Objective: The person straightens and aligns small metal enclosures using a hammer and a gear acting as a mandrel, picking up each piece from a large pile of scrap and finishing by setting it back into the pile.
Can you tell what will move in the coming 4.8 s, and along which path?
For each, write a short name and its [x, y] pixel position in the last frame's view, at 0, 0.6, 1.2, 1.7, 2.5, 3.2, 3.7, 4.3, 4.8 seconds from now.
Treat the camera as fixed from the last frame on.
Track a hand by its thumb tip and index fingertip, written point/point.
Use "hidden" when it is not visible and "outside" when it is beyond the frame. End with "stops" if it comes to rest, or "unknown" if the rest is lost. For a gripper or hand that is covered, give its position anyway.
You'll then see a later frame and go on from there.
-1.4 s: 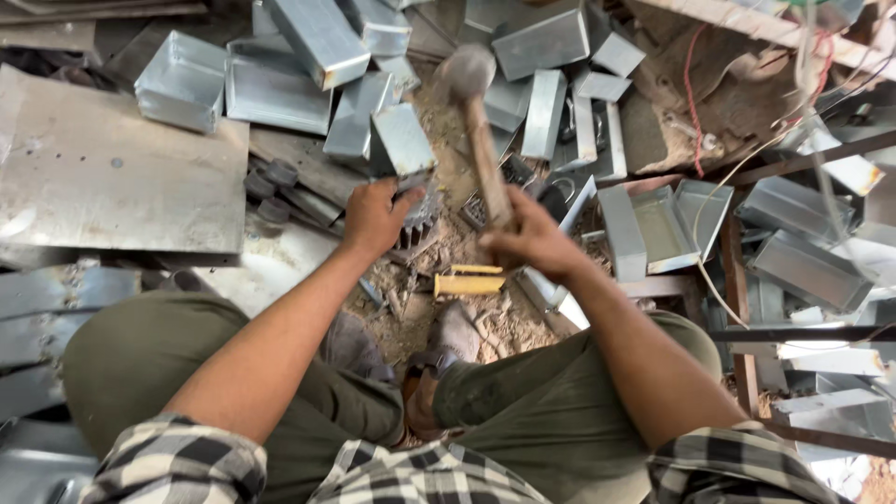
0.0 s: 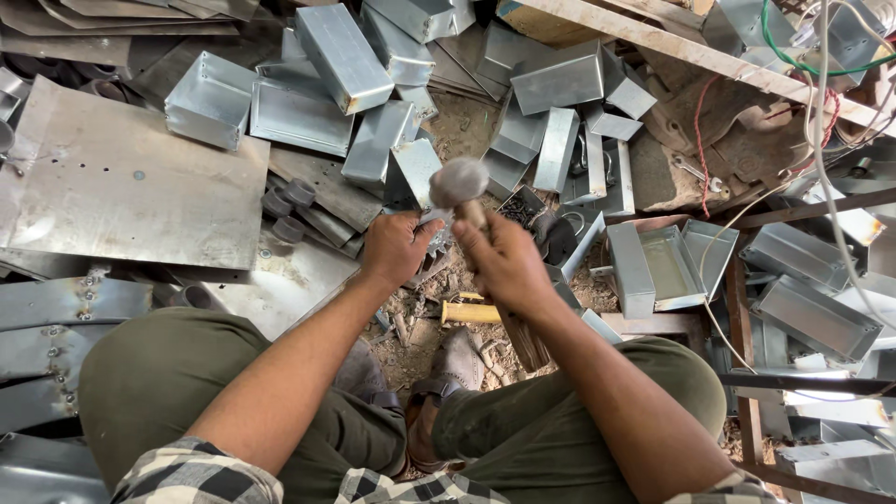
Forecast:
wooden-handled hammer: [473, 218] [497, 203] [489, 210] [504, 233] [487, 217] [476, 213] [479, 223] [461, 232] [480, 217]
left hand: [442, 221]/[435, 216] [438, 223]/[433, 221] [437, 223]/[432, 219] [432, 219]/[431, 209] [437, 225]/[426, 229] [439, 225]/[431, 227] [439, 228]/[424, 236] [437, 228]/[427, 235] [434, 226]/[425, 228]
right hand: [459, 221]/[455, 223] [479, 216]/[481, 230] [476, 211]/[478, 230] [483, 239]/[487, 257] [471, 229]/[473, 234] [464, 224]/[470, 236] [465, 233]/[470, 252] [442, 241]/[463, 256] [466, 228]/[471, 244]

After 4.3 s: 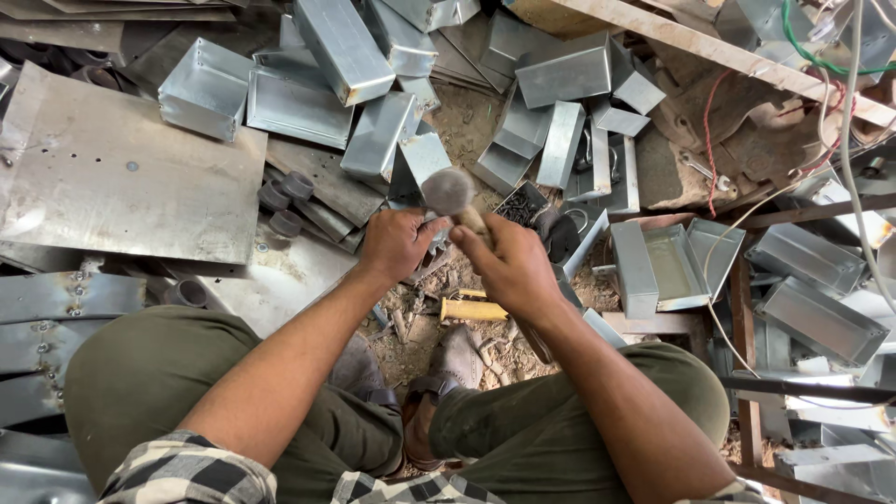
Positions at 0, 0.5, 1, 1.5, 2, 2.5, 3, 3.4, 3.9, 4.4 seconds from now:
wooden-handled hammer: [472, 224] [492, 208] [500, 206] [524, 213] [503, 229] [481, 238] [490, 215] [492, 207] [492, 224] [511, 225]
small welded sheet-metal enclosure: [421, 172] [421, 170] [423, 173] [404, 180] [388, 204] [392, 203] [391, 201] stops
left hand: [446, 219]/[435, 225] [443, 217]/[434, 219] [442, 217]/[435, 214] [401, 177]/[406, 169] [420, 193]/[415, 176] [414, 190]/[408, 167] [418, 191]/[410, 167] [417, 192]/[411, 169] [416, 190]/[408, 169] [389, 184]/[388, 179]
right hand: [452, 233]/[473, 249] [477, 220]/[482, 236] [485, 212]/[488, 235] [510, 212]/[509, 235] [490, 230]/[491, 253] [466, 237]/[471, 247] [476, 215]/[480, 245] [480, 208]/[480, 234] [477, 224]/[487, 252] [495, 227]/[501, 251]

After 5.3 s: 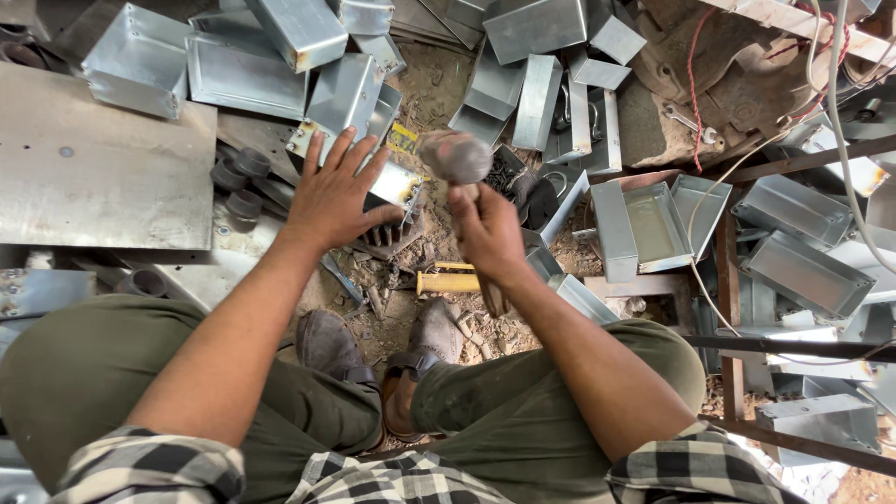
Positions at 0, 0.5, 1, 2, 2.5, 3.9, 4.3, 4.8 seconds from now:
wooden-handled hammer: [466, 196] [451, 201] [448, 194] [459, 192] [397, 181] [402, 125] [409, 139] [391, 153]
small welded sheet-metal enclosure: [356, 171] [355, 175] [355, 175] [400, 178] [397, 186] [411, 176] [405, 179] [405, 190]
left hand: [400, 214]/[383, 145] [382, 219]/[387, 151] [372, 219]/[386, 156] [375, 188]/[356, 154] [387, 189]/[365, 153] [389, 186]/[368, 154] [389, 194]/[370, 158] [384, 189]/[371, 164]
right hand: [453, 190]/[455, 209] [442, 193]/[445, 218] [434, 195]/[452, 225] [445, 196]/[454, 223] [379, 192]/[401, 224] [391, 140]/[402, 177] [393, 145]/[404, 185] [376, 161]/[409, 202]

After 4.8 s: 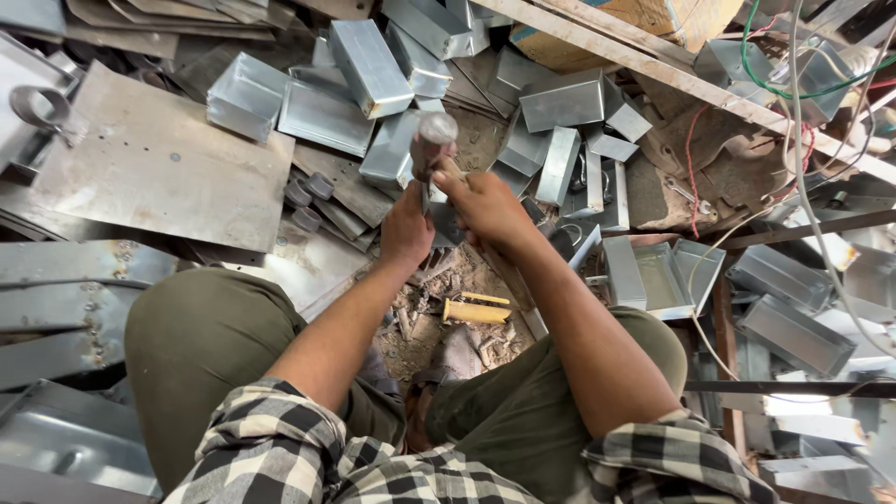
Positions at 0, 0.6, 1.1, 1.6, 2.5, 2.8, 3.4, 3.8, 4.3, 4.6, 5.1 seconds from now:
wooden-handled hammer: [448, 171] [519, 206] [472, 218] [481, 221] [508, 186] [451, 163] [438, 152] [470, 169] [536, 191] stops
small welded sheet-metal enclosure: [444, 210] [387, 201] [383, 200] [386, 202] [436, 201] [430, 199] [431, 194] [435, 197] [417, 198] [429, 205] [426, 188]
left hand: [426, 208]/[418, 185] [402, 207]/[425, 186] [397, 207]/[423, 189] [403, 204]/[425, 191] [407, 206]/[401, 180] [410, 205]/[404, 178] [413, 209]/[406, 175] [412, 206]/[403, 176] [404, 186]/[406, 173] [424, 189]/[431, 176] [406, 181]/[407, 152]
right hand: [437, 175]/[457, 213] [505, 211]/[507, 233] [458, 220]/[466, 242] [469, 221]/[477, 250] [499, 186]/[496, 212] [440, 163]/[441, 189] [429, 164]/[439, 194] [457, 175]/[463, 206] [523, 190]/[521, 215] stops

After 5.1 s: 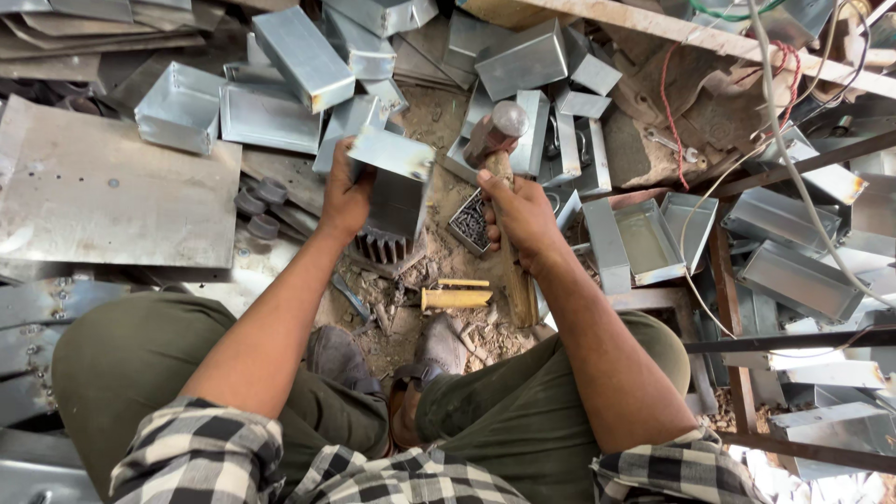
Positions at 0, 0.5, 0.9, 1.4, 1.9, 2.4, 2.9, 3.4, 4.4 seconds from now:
wooden-handled hammer: [498, 168] [487, 153] [479, 153] [477, 162] [502, 166] [511, 183] [487, 195] [451, 212] [459, 201]
small welded sheet-metal enclosure: [393, 181] [393, 193] [392, 194] [390, 189] [391, 194] [394, 186] [375, 198] [366, 193] [365, 196]
left hand: [372, 175]/[369, 145] [366, 191]/[355, 160] [364, 196]/[355, 163] [365, 192]/[354, 159] [383, 258]/[347, 249] [402, 219]/[397, 220] [383, 178]/[375, 188] [382, 168]/[379, 170] [380, 167]/[377, 170]
right hand: [482, 175]/[489, 202] [482, 153]/[473, 189] [469, 158]/[468, 194] [459, 175]/[467, 205] [491, 172]/[488, 204] [501, 184]/[497, 213] [481, 192]/[477, 224] [436, 219]/[450, 245] [446, 204]/[454, 235]

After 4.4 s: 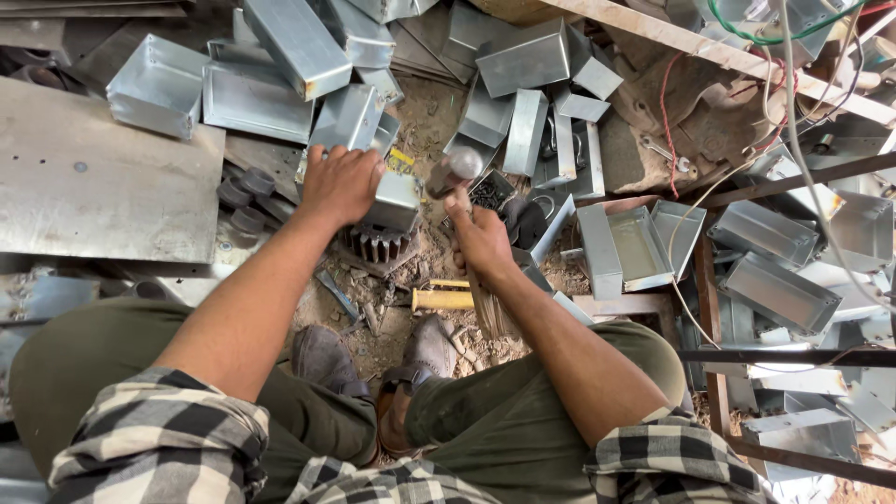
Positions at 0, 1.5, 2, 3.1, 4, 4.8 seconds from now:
wooden-handled hammer: [461, 199] [456, 194] [442, 218] [474, 179] [467, 191] [449, 207]
small welded sheet-metal enclosure: [363, 189] [360, 184] [356, 182] [360, 209] [345, 203] [351, 195]
left hand: [380, 160]/[376, 162] [372, 185]/[371, 192] [373, 183]/[370, 190] [374, 179]/[374, 191] [384, 190]/[381, 178] [394, 179]/[392, 177]
right hand: [448, 201]/[454, 232] [449, 197]/[451, 231] [436, 212]/[452, 238] [468, 179]/[467, 218] [462, 188]/[463, 227] [441, 205]/[450, 241]

